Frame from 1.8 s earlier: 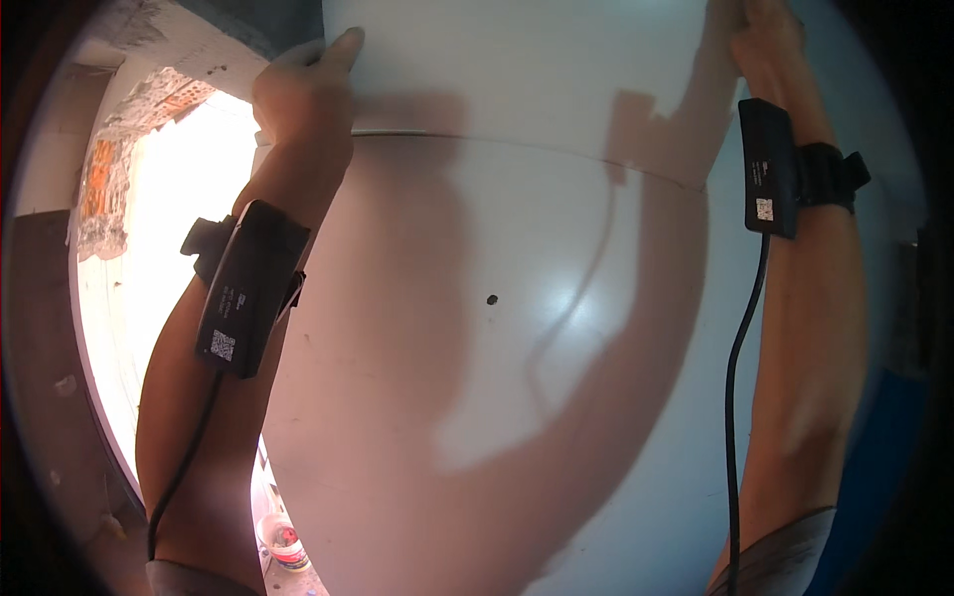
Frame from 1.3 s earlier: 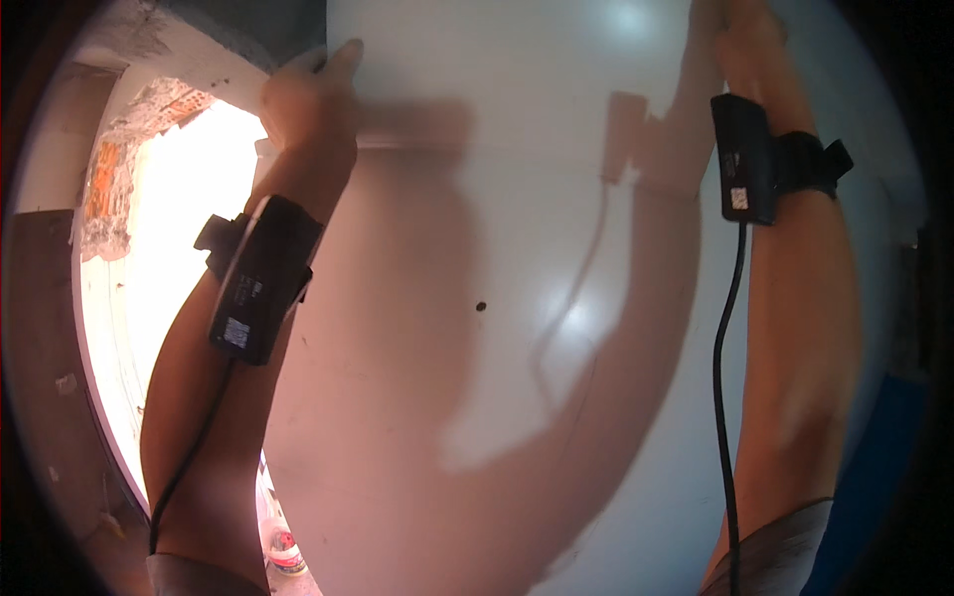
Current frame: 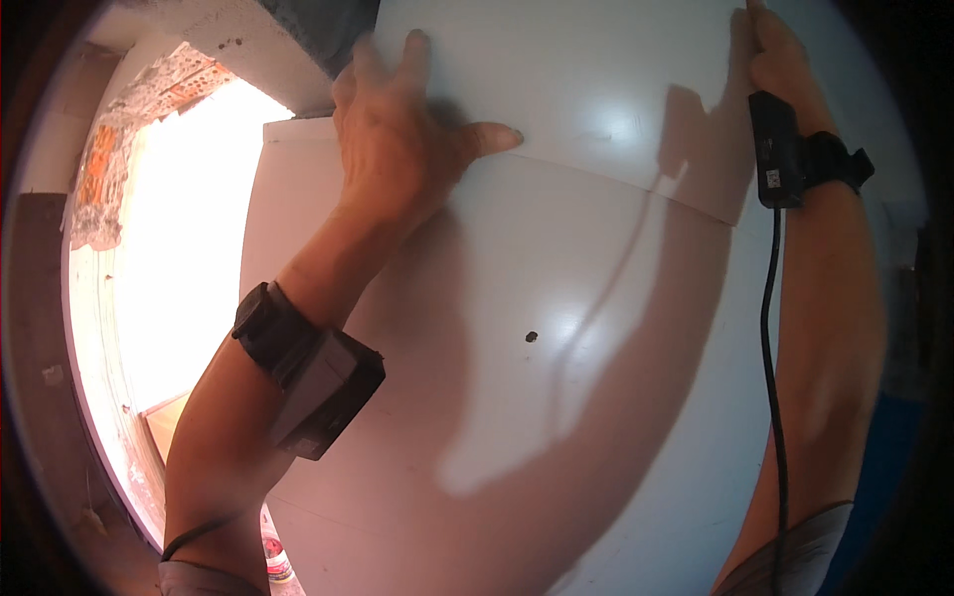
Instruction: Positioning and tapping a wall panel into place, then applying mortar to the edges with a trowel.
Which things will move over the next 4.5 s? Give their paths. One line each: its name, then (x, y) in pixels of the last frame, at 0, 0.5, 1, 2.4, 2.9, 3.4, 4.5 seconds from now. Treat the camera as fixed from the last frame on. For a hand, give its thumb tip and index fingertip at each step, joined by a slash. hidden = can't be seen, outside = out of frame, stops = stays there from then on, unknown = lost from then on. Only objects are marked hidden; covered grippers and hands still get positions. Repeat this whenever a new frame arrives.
white wall tile panel: (574, 72) (584, 78) (599, 77) (607, 97) (608, 95) (645, 61) (660, 67)
left hand: (489, 127)/(409, 42) (504, 156)/(432, 44) (528, 166)/(451, 54) (504, 137)/(434, 47) (516, 133)/(442, 50) (495, 140)/(424, 60) (478, 135)/(404, 63)
right hand: (749, 25)/(752, 15) (761, 27)/(750, 15) (777, 54)/(748, 6) (748, 45)/(740, 61) (746, 59)/(763, 64) (739, 109)/(761, 97) (743, 143)/(728, 112)

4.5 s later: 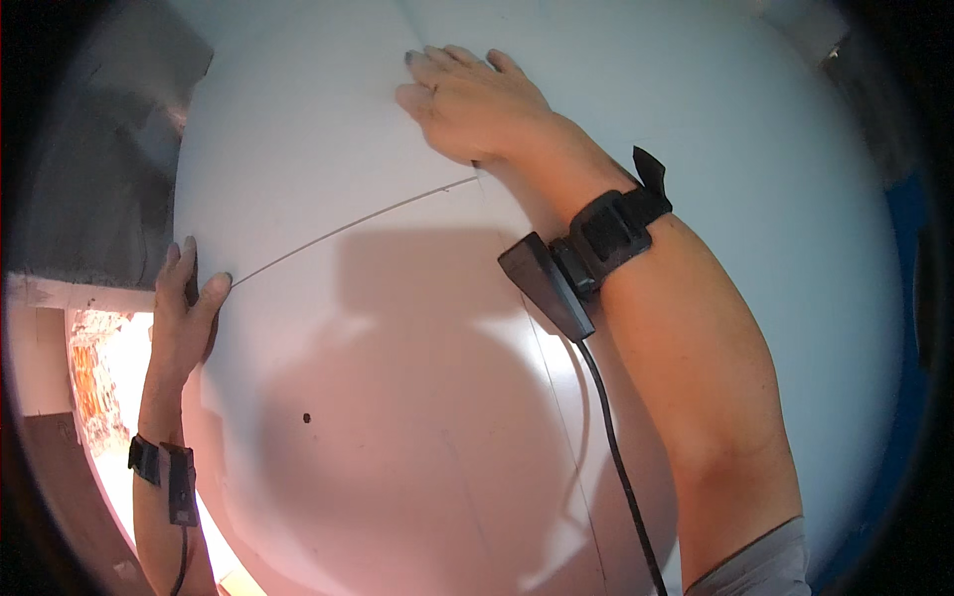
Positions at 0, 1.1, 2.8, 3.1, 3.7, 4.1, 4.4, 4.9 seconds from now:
white wall tile panel: (306, 119) (334, 116) (354, 117) (353, 112) (335, 110) (327, 128) (320, 135) (348, 136)
left hand: (225, 274)/(186, 247) (249, 263)/(202, 230) (248, 258)/(213, 232) (218, 272)/(216, 243) (209, 268)/(192, 248) (201, 261)/(189, 249) (220, 271)/(191, 244) (229, 271)/(197, 239)
right hand: (427, 98)/(408, 84) (312, 74)/(334, 34) (276, 162)/(285, 114) (293, 148)/(293, 126) (201, 187)/(214, 138) (252, 179)/(258, 143) (259, 182)/(265, 139) (301, 124)/(309, 84)

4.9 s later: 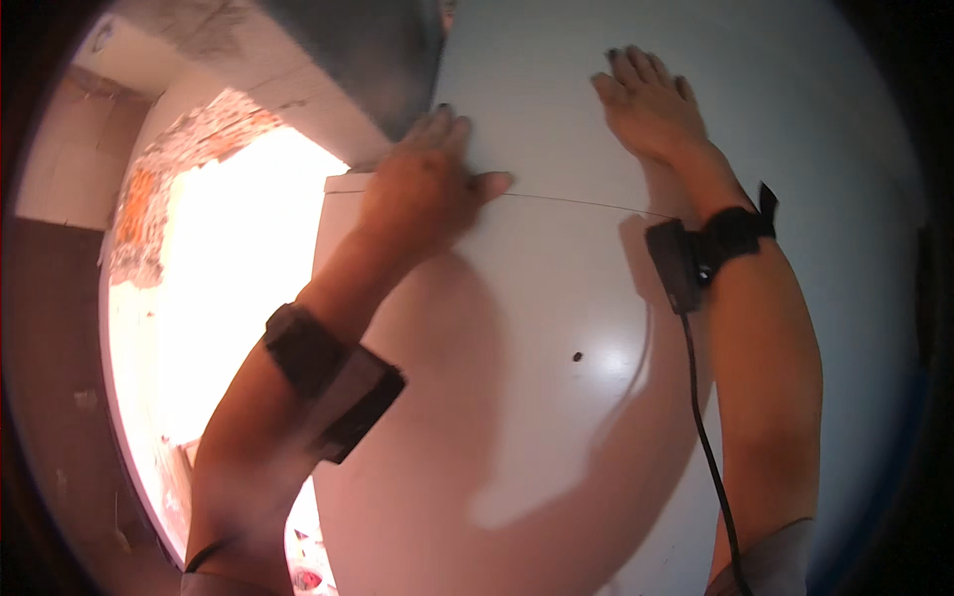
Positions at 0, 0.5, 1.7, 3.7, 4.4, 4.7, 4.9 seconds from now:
left hand: (492, 178)/(455, 122) (353, 360)/(341, 321) outside outside unknown
right hand: (607, 89)/(616, 57) (644, 169)/(646, 132) unknown

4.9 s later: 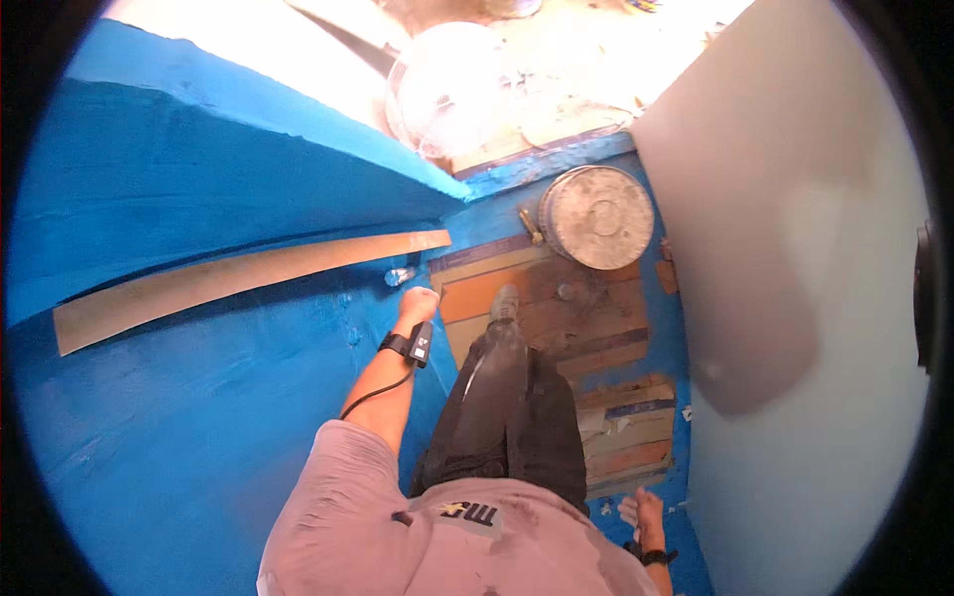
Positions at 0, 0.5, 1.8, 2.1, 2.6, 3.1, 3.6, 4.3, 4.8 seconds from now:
rubber mallet with wooden handle: (641, 450) (641, 450) (641, 450) (590, 427) (677, 441) hidden hidden hidden hidden
left hand: (451, 300)/(452, 303) (427, 341)/(420, 345) (481, 280)/(475, 278) (459, 251)/(454, 246) (529, 191)/(514, 176) unknown
right hand: (646, 496)/(640, 499) (649, 495)/(645, 502) (572, 486)/(559, 485) (569, 439)/(561, 443) (611, 459)/(607, 456) unknown

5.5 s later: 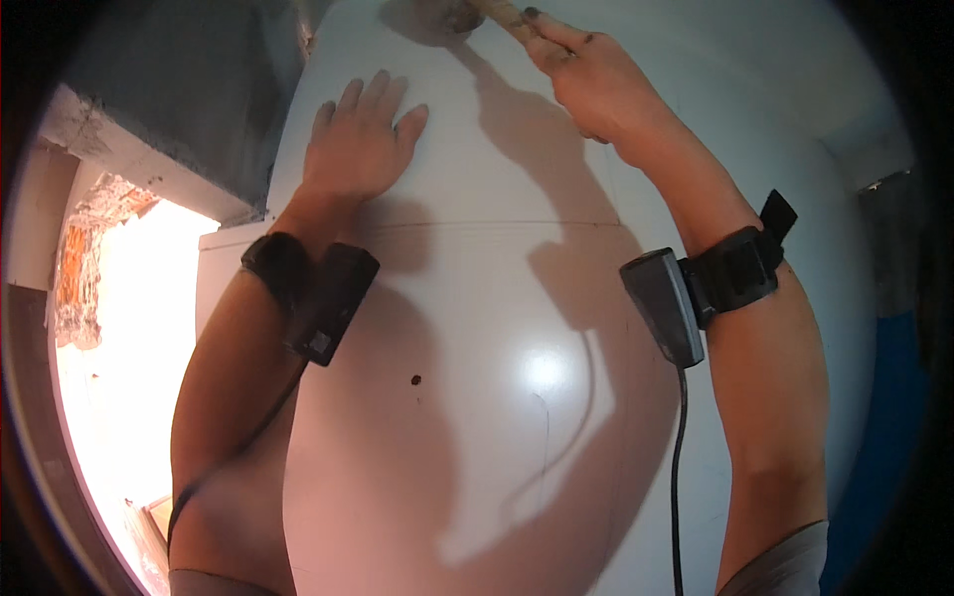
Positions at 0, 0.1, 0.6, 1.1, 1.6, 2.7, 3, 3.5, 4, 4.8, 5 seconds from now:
rubber mallet with wooden handle: (492, 12) (492, 26) (518, 30) (523, 35) (534, 51) (518, 57) (549, 74) (450, 37) (466, 8) outside (422, 21)
left hand: (414, 116)/(393, 81) (415, 116)/(394, 80) (408, 118)/(388, 85) (411, 118)/(389, 83) (404, 157)/(382, 117) (390, 191)/(365, 140) (401, 206)/(353, 139) (398, 190)/(359, 133) (403, 190)/(361, 134) (412, 191)/(368, 133) (428, 183)/(377, 124)
right hand: (527, 51)/(521, 27) (537, 61)/(533, 37) (572, 84)/(571, 61) (583, 82)/(576, 60) (607, 116)/(607, 96) (622, 146)/(613, 117) (632, 151)/(626, 120) (513, 96)/(500, 59) (500, 49)/(499, 29) (461, 48)/(460, 31) (474, 52)/(478, 35)

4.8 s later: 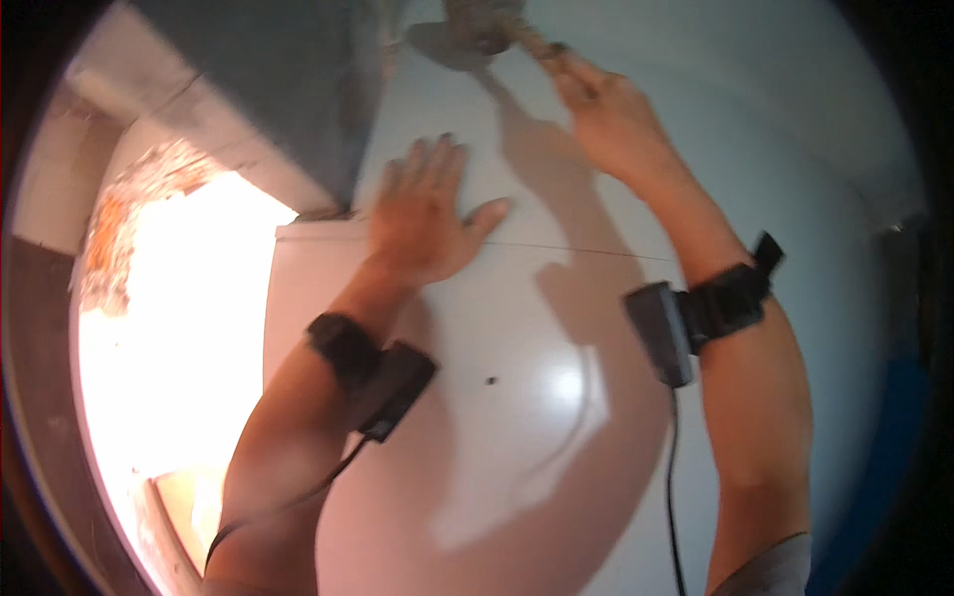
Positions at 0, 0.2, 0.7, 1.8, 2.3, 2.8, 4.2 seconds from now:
rubber mallet with wooden handle: (514, 30) (520, 52) (500, 51) (509, 34) (504, 44) (546, 50) (640, 162)
left hand: (498, 207)/(459, 148) (516, 203)/(470, 141) (515, 222)/(471, 157) (514, 201)/(469, 142) (518, 206)/(473, 143) (500, 207)/(463, 147) (506, 233)/(458, 147)
right hand: (560, 88)/(555, 68) (571, 93)/(569, 73) (567, 111)/(565, 92) (560, 75)/(558, 51) (554, 86)/(548, 49) (580, 86)/(570, 67) (715, 259)/(708, 227)

